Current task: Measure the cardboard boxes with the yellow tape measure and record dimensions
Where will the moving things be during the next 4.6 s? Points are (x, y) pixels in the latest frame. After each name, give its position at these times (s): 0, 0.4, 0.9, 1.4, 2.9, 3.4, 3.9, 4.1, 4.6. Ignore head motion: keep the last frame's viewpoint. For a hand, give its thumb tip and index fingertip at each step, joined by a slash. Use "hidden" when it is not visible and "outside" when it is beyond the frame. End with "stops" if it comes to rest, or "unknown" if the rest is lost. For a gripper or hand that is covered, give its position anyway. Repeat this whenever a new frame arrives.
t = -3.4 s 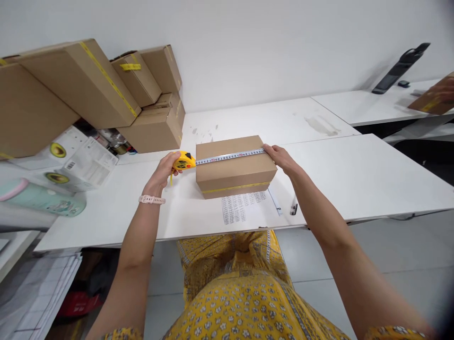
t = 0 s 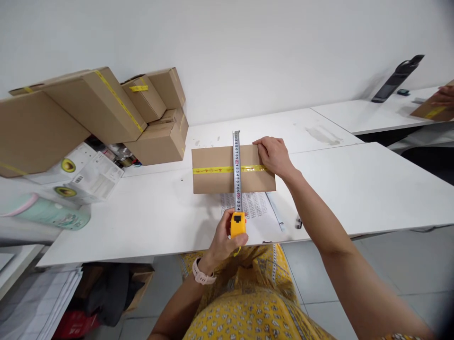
yellow tape measure: (238, 225) (243, 234) (245, 235) (247, 237) (255, 270) (249, 252) (233, 220) stops
black and white pen: (298, 222) (298, 222) (298, 222) (298, 222) (298, 222) (298, 222) (300, 205) (311, 205) (292, 216)
left hand: (249, 236)/(241, 216) (253, 245)/(245, 224) (256, 251)/(246, 224) (258, 253)/(248, 225) (265, 299)/(256, 251) (259, 268)/(244, 230) (239, 228)/(239, 211) (265, 241)/(269, 224) (271, 243)/(275, 223)
right hand: (261, 145)/(253, 148) (257, 143)/(246, 140) (253, 146)/(240, 142) (253, 148)/(240, 144) (304, 176)/(292, 172) (283, 216)/(280, 213) (300, 205)/(295, 198) (312, 214)/(310, 205) (278, 212)/(276, 210)

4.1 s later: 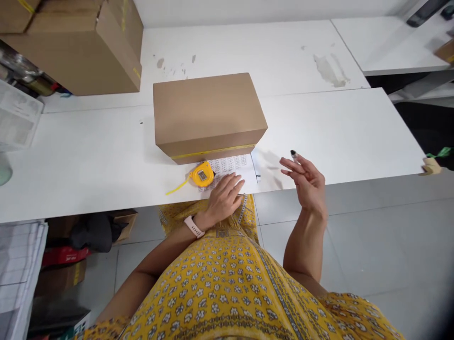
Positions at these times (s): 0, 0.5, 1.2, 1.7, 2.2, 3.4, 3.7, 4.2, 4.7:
black and white pen: (297, 161) (272, 175) (271, 165) (270, 164) (272, 163) (273, 164) stops
right hand: (290, 169)/(291, 159) (255, 166)/(253, 164) (247, 162)/(255, 168) (247, 163)/(254, 169) stops

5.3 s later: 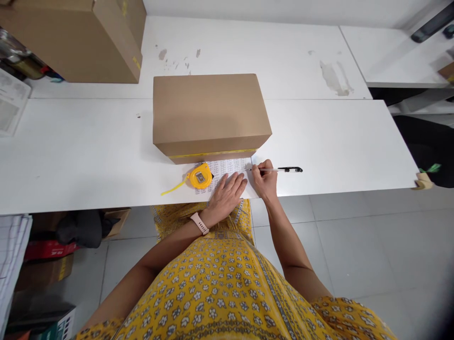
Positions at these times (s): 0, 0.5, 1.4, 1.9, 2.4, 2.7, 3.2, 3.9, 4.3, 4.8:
yellow tape measure: (201, 177) (201, 177) (203, 175) (214, 187) (201, 185) (130, 117) (119, 105) (126, 107) (193, 192) (223, 172)
left hand: (241, 199)/(246, 181) (241, 199)/(246, 180) (214, 187)/(209, 174) (212, 192)/(208, 171) (194, 189)/(192, 162) (106, 105)/(115, 104) (97, 87)/(113, 97) (103, 83)/(121, 98) (182, 219)/(197, 182) (218, 182)/(227, 170)
right hand: (254, 165)/(258, 172) (254, 165)/(259, 172) (290, 163)/(286, 150) (237, 176)/(224, 179) (225, 169)/(230, 177) (298, 74)/(288, 104) (254, 90)/(260, 108) (248, 95)/(257, 112) (240, 55)/(246, 79) (204, 69)/(216, 84)

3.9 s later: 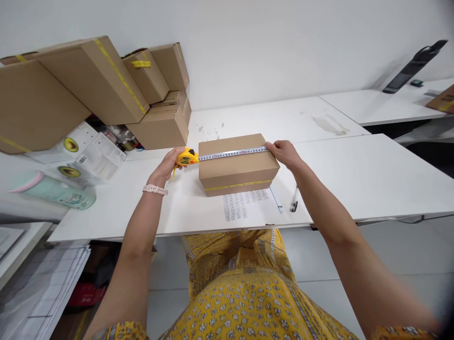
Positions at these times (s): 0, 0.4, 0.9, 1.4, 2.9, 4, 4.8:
yellow tape measure: (187, 158) (230, 215) (253, 198) (253, 200) (244, 203) (257, 210) (249, 224)
cardboard box with yellow tape stripe: (237, 164) (237, 164) (237, 164) (237, 164) (233, 153) (232, 153) (230, 155)
left hand: (187, 147)/(189, 153) (234, 221)/(239, 199) (258, 192)/(260, 190) (262, 195)/(260, 192) (255, 210)/(244, 192) (268, 221)/(254, 199) (258, 236)/(242, 208)
right hand: (265, 144)/(273, 153) (257, 126)/(262, 136) (234, 133)/(242, 140) (235, 125)/(241, 135) (256, 126)/(246, 127) (253, 130)/(239, 127) (251, 132)/(242, 124)

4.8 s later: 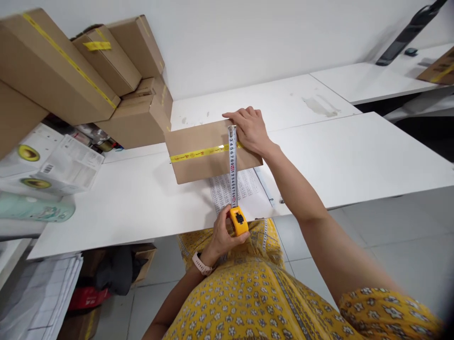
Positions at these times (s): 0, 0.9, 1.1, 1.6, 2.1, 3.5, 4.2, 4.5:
yellow tape measure: (238, 221) (241, 247) (244, 249) (221, 218) (210, 202) stops
black and white pen: (282, 200) (282, 200) (282, 200) (282, 200) (286, 193) (240, 197) stops
left hand: (247, 234)/(231, 206) (248, 265)/(242, 230) (252, 269)/(244, 227) (229, 229)/(216, 202) (214, 209)/(213, 196) (247, 222)/(244, 210) stops
right hand: (231, 124)/(222, 116) (300, 150)/(272, 146) (286, 182)/(279, 179) (284, 183)/(291, 179) (299, 185)/(292, 179) (240, 197)/(247, 202) stops

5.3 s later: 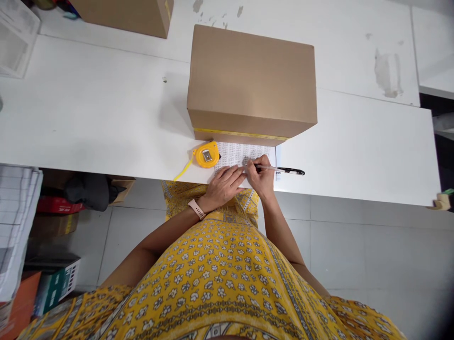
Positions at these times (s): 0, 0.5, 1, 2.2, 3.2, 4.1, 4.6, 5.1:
black and white pen: (277, 169) (277, 169) (288, 171) (280, 166) (281, 165) (281, 166) (286, 167) (294, 168)
left hand: (244, 188)/(246, 176) (244, 188)/(246, 175) (244, 187)/(245, 175) (245, 187)/(244, 175) (244, 188)/(245, 175) (244, 188)/(246, 175) (245, 187)/(245, 175) (218, 167)/(218, 157)
right hand: (248, 160)/(253, 168) (249, 159)/(254, 168) (254, 158)/(258, 163) (251, 159)/(256, 167) (251, 159)/(256, 167) (252, 158)/(257, 166) (255, 157)/(260, 166) (301, 159)/(294, 154)

